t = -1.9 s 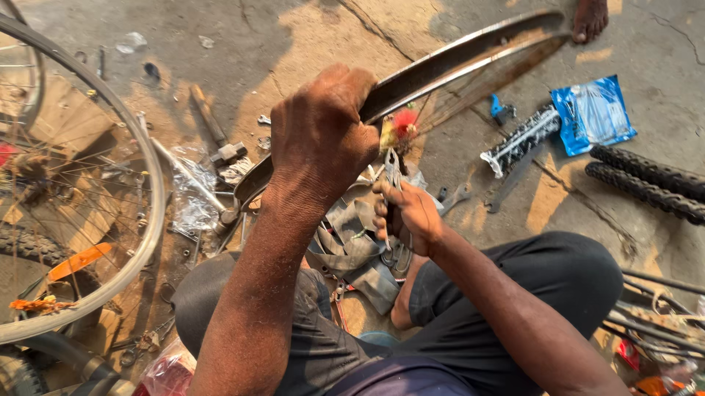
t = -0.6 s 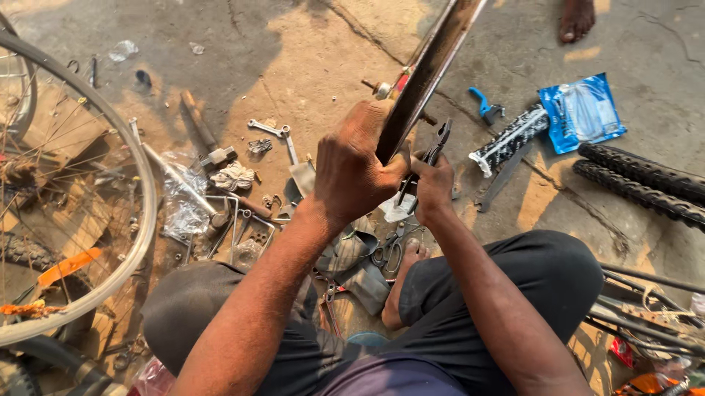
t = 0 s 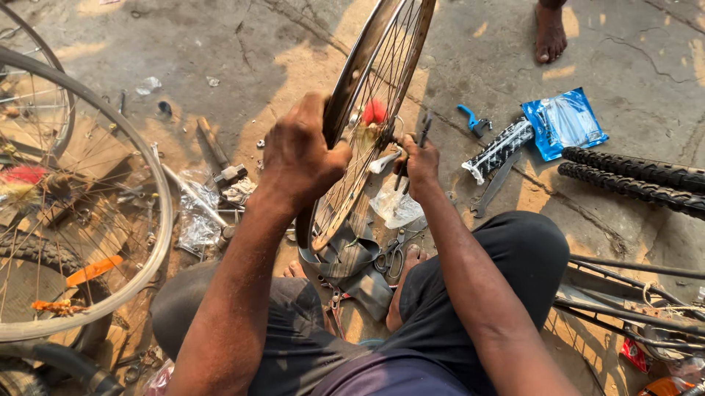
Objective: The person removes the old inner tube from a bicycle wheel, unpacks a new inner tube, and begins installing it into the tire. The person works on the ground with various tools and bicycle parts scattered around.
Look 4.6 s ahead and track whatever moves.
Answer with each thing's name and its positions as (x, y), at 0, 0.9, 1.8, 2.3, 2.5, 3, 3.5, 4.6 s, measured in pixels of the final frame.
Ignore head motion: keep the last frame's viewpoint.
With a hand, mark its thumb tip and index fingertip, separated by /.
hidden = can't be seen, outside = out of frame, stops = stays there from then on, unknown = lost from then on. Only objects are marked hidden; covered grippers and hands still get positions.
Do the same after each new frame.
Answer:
spoked bicycle wheel with red and yellow hub tuft: (369, 123) (367, 134) (374, 138) (391, 135) (388, 136) (386, 135) stops
left hand: (338, 139)/(331, 108) (352, 155)/(340, 133) (343, 142)/(326, 134) (417, 164)/(393, 127) (416, 160)/(390, 130) (392, 168)/(380, 136) (396, 166)/(385, 124) (387, 161)/(382, 117)
right hand: (407, 134)/(405, 133) (403, 129)/(401, 129) (397, 143)/(407, 129) (399, 152)/(412, 153) (404, 147)/(410, 151) (403, 155)/(410, 162) (412, 158)/(406, 153) (405, 153)/(407, 150)

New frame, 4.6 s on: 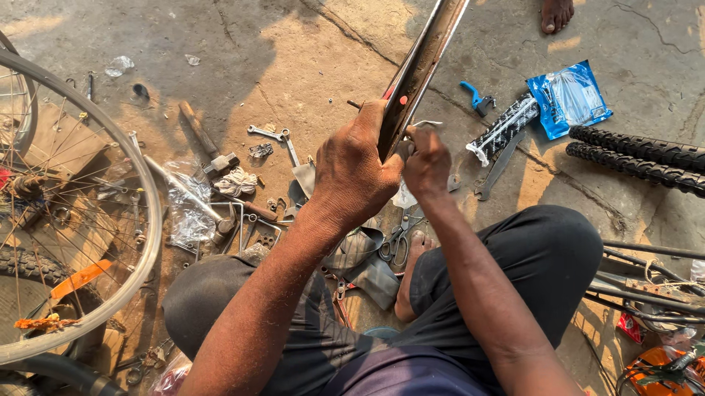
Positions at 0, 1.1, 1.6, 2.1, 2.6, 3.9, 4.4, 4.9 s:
spoked bicycle wheel with red and yellow hub tuft: (391, 117) (379, 118) (381, 118) (380, 119) (382, 116) (337, 105) (322, 115) (331, 113)
left hand: (395, 150)/(390, 101) (404, 144)/(379, 123) (402, 147)/(379, 119) (398, 146)/(381, 119) (394, 154)/(377, 124) (365, 181)/(365, 175) (357, 206)/(355, 202) (424, 202)/(422, 188)
right hand: (406, 135)/(407, 131) (401, 117)/(402, 120) (410, 125)/(401, 128) (451, 98)/(444, 108) (399, 131)/(401, 130) (531, 49)/(531, 52) (520, 74)/(519, 75) (550, 56)/(549, 54)

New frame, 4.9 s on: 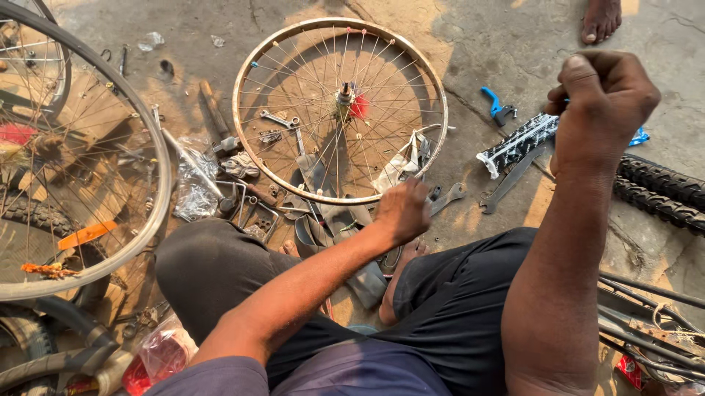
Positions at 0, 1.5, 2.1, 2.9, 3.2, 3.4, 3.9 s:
spoked bicycle wheel with red and yellow hub tuft: (344, 108) (344, 108) (344, 108) (344, 108) (344, 108) (344, 112) (355, 134)
black knobby bicycle tire: (663, 181) outside (322, 27) (346, 120) (348, 123) (355, 123) (351, 128)
left hand: (426, 204)/(426, 190) outside outside (258, 134)/(236, 122) (256, 138)/(216, 130) (260, 147)/(219, 129) (262, 155)/(223, 138)
right hand: (569, 66)/(568, 64) outside (679, 92)/(685, 90) (412, 135)/(418, 130) (402, 134)/(412, 127) (370, 151)/(381, 135) (458, 86)/(489, 76)

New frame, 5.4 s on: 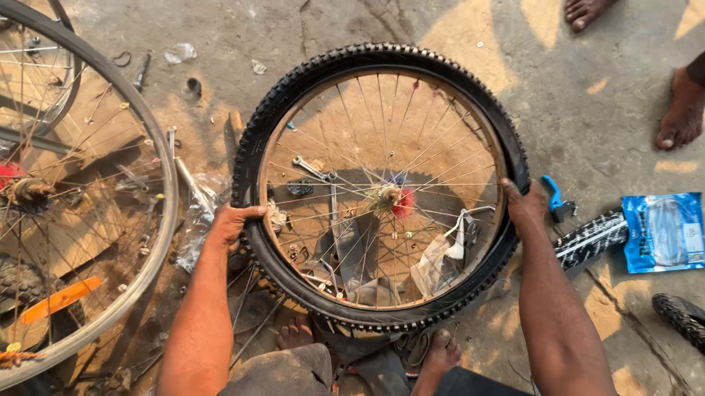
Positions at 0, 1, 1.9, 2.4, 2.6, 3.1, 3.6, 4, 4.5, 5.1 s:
spoked bicycle wheel with red and yellow hub tuft: (383, 194) (387, 202) (386, 207) (397, 147) (398, 146) (398, 141) (396, 142) (396, 142) (393, 143) (395, 155)
black knobby bicycle tire: (380, 187) (380, 192) (372, 196) (380, 136) (379, 138) (383, 131) (388, 134) (388, 134) (385, 131) (384, 146)
gray old inner tube: (361, 352) (361, 352) (361, 352) (361, 352) (361, 352) (393, 374) (380, 390) stops
flat metal tire lever: hidden hidden hidden hidden hidden hidden hidden (343, 284) (402, 263) (421, 256)
left hand: (271, 202)/(257, 195) (298, 250)/(238, 246) (295, 268)/(274, 271) (306, 164)/(244, 154) (323, 197)/(276, 193) (320, 211)/(288, 199) (292, 298)/(276, 291) (303, 246)/(292, 242) (317, 203)/(278, 211) (312, 206)/(281, 203)
right hand: (500, 174)/(525, 177) (497, 202)/(533, 208) (484, 229)/(521, 226) (500, 237)/(503, 240) (392, 287)/(400, 282) (371, 391)/(367, 382) (350, 315)/(349, 304) (345, 292)/(350, 290) (402, 224)/(397, 226) (418, 256)/(418, 258)

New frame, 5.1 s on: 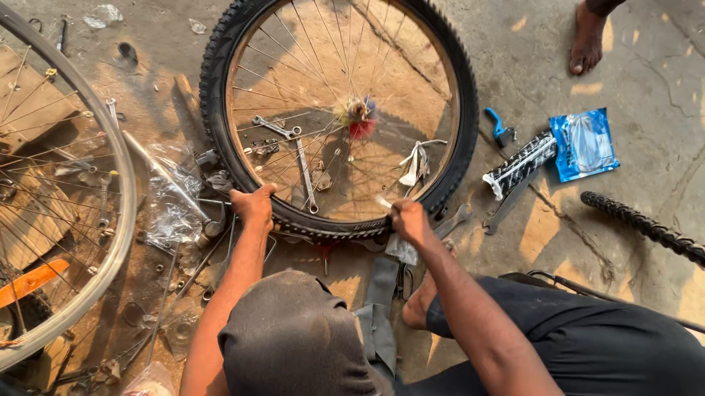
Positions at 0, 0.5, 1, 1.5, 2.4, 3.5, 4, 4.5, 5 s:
spoked bicycle wheel with red and yellow hub tuft: (350, 112) (358, 135) (373, 150) (379, 149) (381, 135) (394, 142) stops
black knobby bicycle tire: (338, 106) (350, 126) (371, 134) (377, 130) (372, 121) (393, 125) stops
flat metal tire lever: (390, 207) (368, 224) (294, 219) (293, 222) (295, 227) (310, 231) (302, 264) (354, 244) (352, 262)
left hand: (276, 171)/(243, 173) (274, 172)/(234, 178) (275, 198)/(245, 195) (275, 202)/(256, 200) (283, 174)/(258, 173) (295, 202)/(258, 188) (299, 191)/(288, 197) (297, 188)/(279, 184) (298, 181)/(281, 174)
right hand: (387, 207)/(387, 209) (365, 230)/(364, 230) (297, 222)/(294, 226) (298, 221)/(300, 229) (300, 236)/(307, 238) (321, 240)/(325, 243) (300, 272)/(302, 271) (365, 247)/(377, 247) (350, 272)/(360, 277)

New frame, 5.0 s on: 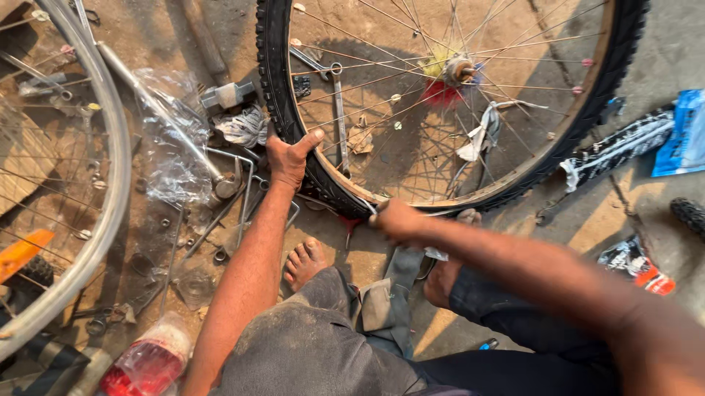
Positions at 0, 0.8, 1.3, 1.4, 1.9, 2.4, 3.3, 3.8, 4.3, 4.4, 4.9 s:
spoked bicycle wheel with red and yellow hub tuft: (452, 72) (447, 67) (459, 72) (458, 71) (453, 71) (454, 70) (436, 43) (427, 7) (464, 52) stops
black knobby bicycle tire: (452, 53) (446, 48) (462, 51) (461, 48) (451, 53) (449, 57) (417, 33) (405, 5) (475, 59) stops
flat metal tire lever: (372, 210) (370, 183) (355, 188) (353, 196) (341, 214) (387, 201) (381, 220) outside (637, 242) (579, 224) (566, 225)
left hand: (326, 123)/(304, 107) (312, 104)/(251, 94) (324, 132)/(286, 115) (324, 134)/(296, 125) (327, 132)/(297, 124) (327, 133)/(293, 116) (333, 145)/(321, 135) (323, 93)/(294, 98) (482, 80)/outside (521, 157)/(524, 41) (444, 259)/(448, 216)
right hand: (369, 221)/(378, 226) (372, 189)/(369, 187) (358, 191)/(372, 190) (349, 200)/(360, 203) (339, 226)/(345, 225) (392, 206)/(403, 213) (356, 200)/(362, 206) (523, 209)/(510, 186) (540, 178)/(536, 165) (503, 169)/(507, 158) (525, 136)/(523, 130)

